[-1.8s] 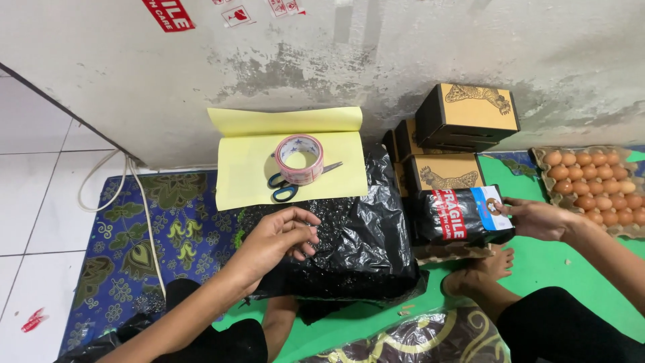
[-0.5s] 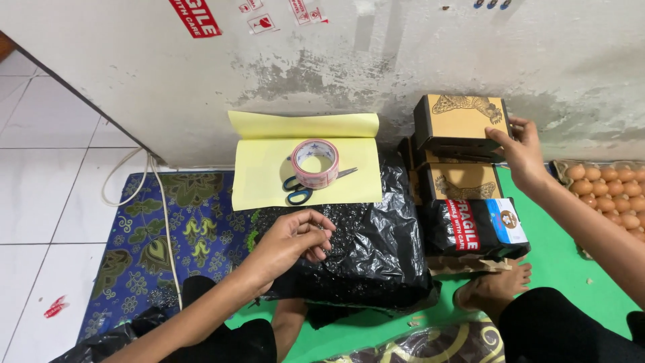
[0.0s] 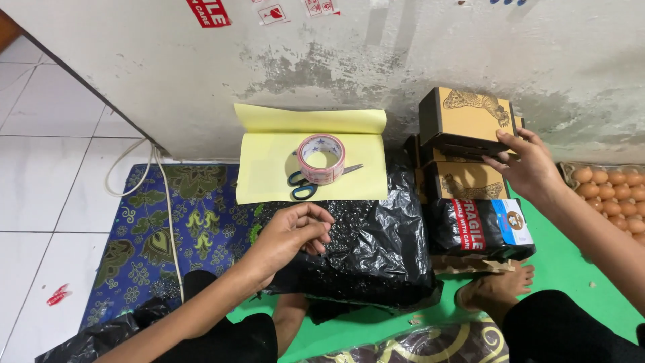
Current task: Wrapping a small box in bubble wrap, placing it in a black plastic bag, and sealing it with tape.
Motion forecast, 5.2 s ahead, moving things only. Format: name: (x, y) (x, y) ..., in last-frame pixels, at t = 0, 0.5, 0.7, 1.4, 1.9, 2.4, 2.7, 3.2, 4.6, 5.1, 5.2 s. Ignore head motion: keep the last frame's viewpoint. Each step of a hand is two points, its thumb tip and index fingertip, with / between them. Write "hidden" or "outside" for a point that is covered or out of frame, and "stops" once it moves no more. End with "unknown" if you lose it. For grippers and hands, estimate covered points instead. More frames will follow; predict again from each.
tan and black cardboard box with lizard print: (469, 119) (380, 212) (365, 202) (319, 169) (320, 163) (329, 168) (325, 167) (333, 166) (325, 159) (353, 158) (361, 151)
left hand: (323, 229)/(332, 227) (355, 234)/(348, 231) (338, 225)/(334, 227) (307, 198)/(305, 204) (304, 195)/(304, 202) (312, 198)/(311, 204) (309, 198)/(307, 205) (316, 199)/(316, 206) (308, 201)/(309, 194) (315, 195)/(326, 186) (319, 193)/(333, 183)
right hand: (506, 137)/(514, 128) (418, 214)/(421, 194) (423, 213)/(412, 212) (415, 231)/(424, 219) (435, 218)/(439, 221) (411, 215)/(414, 210) (426, 217)/(432, 207) (425, 239)/(432, 228) unknown

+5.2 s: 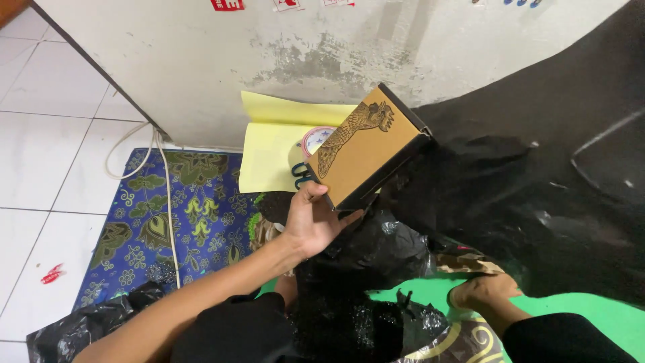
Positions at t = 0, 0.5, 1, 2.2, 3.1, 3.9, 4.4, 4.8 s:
tan and black cardboard box with lizard print: (369, 147) (382, 127) (321, 138) (376, 267) (321, 248) (238, 215) (398, 284) (371, 223)
black plastic bag sheet: hidden (510, 208) (391, 209) (372, 150) (381, 195) (375, 215) (361, 200) (418, 211)
left hand: (325, 186)/(340, 177) (324, 175)/(346, 154) (279, 163)/(283, 132) (348, 288)/(389, 234) (237, 248)/(292, 182) (165, 208)/(201, 157) (375, 298)/(403, 255) (343, 211)/(365, 167)

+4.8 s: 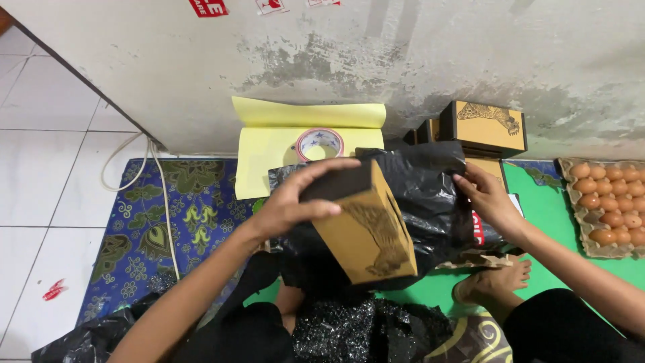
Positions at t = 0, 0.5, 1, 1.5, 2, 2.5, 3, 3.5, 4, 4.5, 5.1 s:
tan and black cardboard box with lizard print: (363, 222) (345, 195) (384, 219) (387, 208) (314, 159) (337, 177) (326, 180) (349, 170) (410, 139) (320, 177) (343, 164)
black plastic bag sheet: (413, 207) (407, 205) (420, 201) (425, 202) (434, 185) (405, 219) (402, 198) (404, 243) stops
black bubble wrap sheet: hidden hidden (275, 213) (275, 213) (275, 213) hidden hidden hidden (285, 213) (296, 215) (252, 193)
left hand: (334, 211)/(354, 166) (320, 162)/(324, 152) (365, 181)/(366, 184) (360, 176)/(365, 182) (270, 130)/(284, 130) (293, 149)/(301, 155) (282, 151)/(286, 157) (291, 166)/(297, 168) (261, 203)/(243, 228) (283, 197)/(280, 193) (232, 117)/(236, 133)
right hand: (456, 179)/(445, 172) (480, 142)/(471, 143) (471, 156)/(463, 154) (464, 191)/(466, 186) (516, 134)/(515, 125) (405, 216)/(399, 181) (379, 248)/(368, 208) (388, 175)/(385, 154) (454, 164)/(445, 153) (355, 179)/(346, 180) (373, 174)/(354, 177)

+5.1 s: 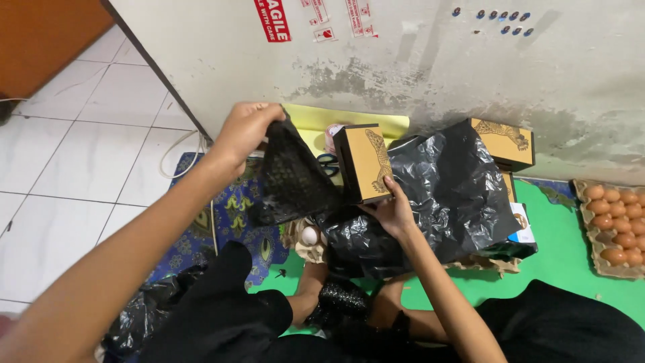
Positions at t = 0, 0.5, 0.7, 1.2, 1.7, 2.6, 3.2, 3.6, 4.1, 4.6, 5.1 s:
tan and black cardboard box with lizard print: (364, 163) (430, 143) (479, 150) (438, 171) (429, 174) (424, 175) (429, 173) (416, 178) (457, 173) (404, 177) (372, 190)
black bubble wrap sheet: (289, 176) (344, 107) (376, 139) (360, 175) (354, 191) (347, 163) (340, 183) (338, 187) (358, 195) (356, 203) (377, 202)
left hand: (280, 113)/(282, 126) (359, 54)/(351, 61) (382, 83)/(394, 76) (331, 119)/(328, 119) (313, 137)/(306, 128) (380, 140)/(385, 121) (326, 145)/(314, 138) (321, 149)/(311, 145) (328, 156)/(320, 150) (331, 168)/(319, 162) (326, 169)/(316, 163)
right hand: (390, 173)/(373, 176) (450, 170)/(420, 156) (488, 177)/(451, 159) (470, 187)/(453, 181) (460, 185)/(443, 179) (470, 192)/(452, 152) (461, 186)/(445, 179) (441, 189)/(435, 181) (482, 191)/(478, 179) (422, 195)/(425, 182) (388, 200)/(395, 195)

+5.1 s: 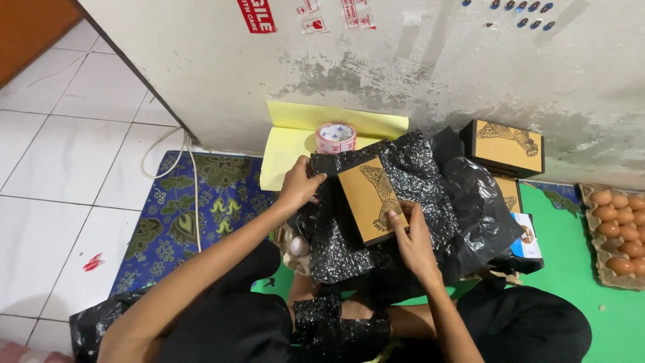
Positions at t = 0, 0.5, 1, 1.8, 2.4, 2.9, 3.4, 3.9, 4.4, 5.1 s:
black bubble wrap sheet: (378, 210) (384, 208) (393, 203) (393, 206) (389, 206) stops
left hand: (324, 175)/(314, 168) (326, 193)/(308, 171) (332, 186)/(318, 159) (349, 192)/(338, 172) (340, 180)/(324, 179) (341, 203)/(331, 181) (339, 202)/(336, 182) (340, 202)/(341, 185) (344, 202)/(344, 187) (353, 212)/(355, 189)
right hand: (391, 212)/(397, 205) (362, 234)/(371, 204) (359, 241)/(362, 223) (323, 270)/(349, 234) (367, 233)/(387, 196) (368, 231)/(379, 195) (324, 274)/(325, 246) (370, 275)/(379, 252) (403, 221)/(417, 211) (419, 193)/(431, 184)

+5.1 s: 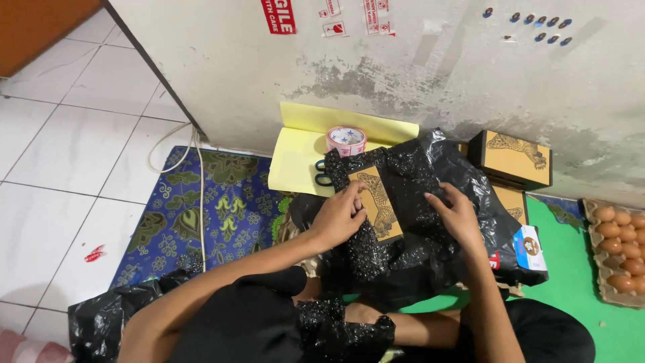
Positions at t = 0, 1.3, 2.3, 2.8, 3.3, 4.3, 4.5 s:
black bubble wrap sheet: (393, 210) (362, 209) stops
left hand: (362, 212)/(365, 190) (364, 195)/(362, 197) (364, 195)/(364, 195) (362, 186)/(363, 185) (359, 203)/(356, 196) (359, 200)/(356, 191) (361, 196)/(357, 189)
right hand: (427, 197)/(438, 188) (364, 217)/(371, 203) (369, 216)/(368, 212) stops

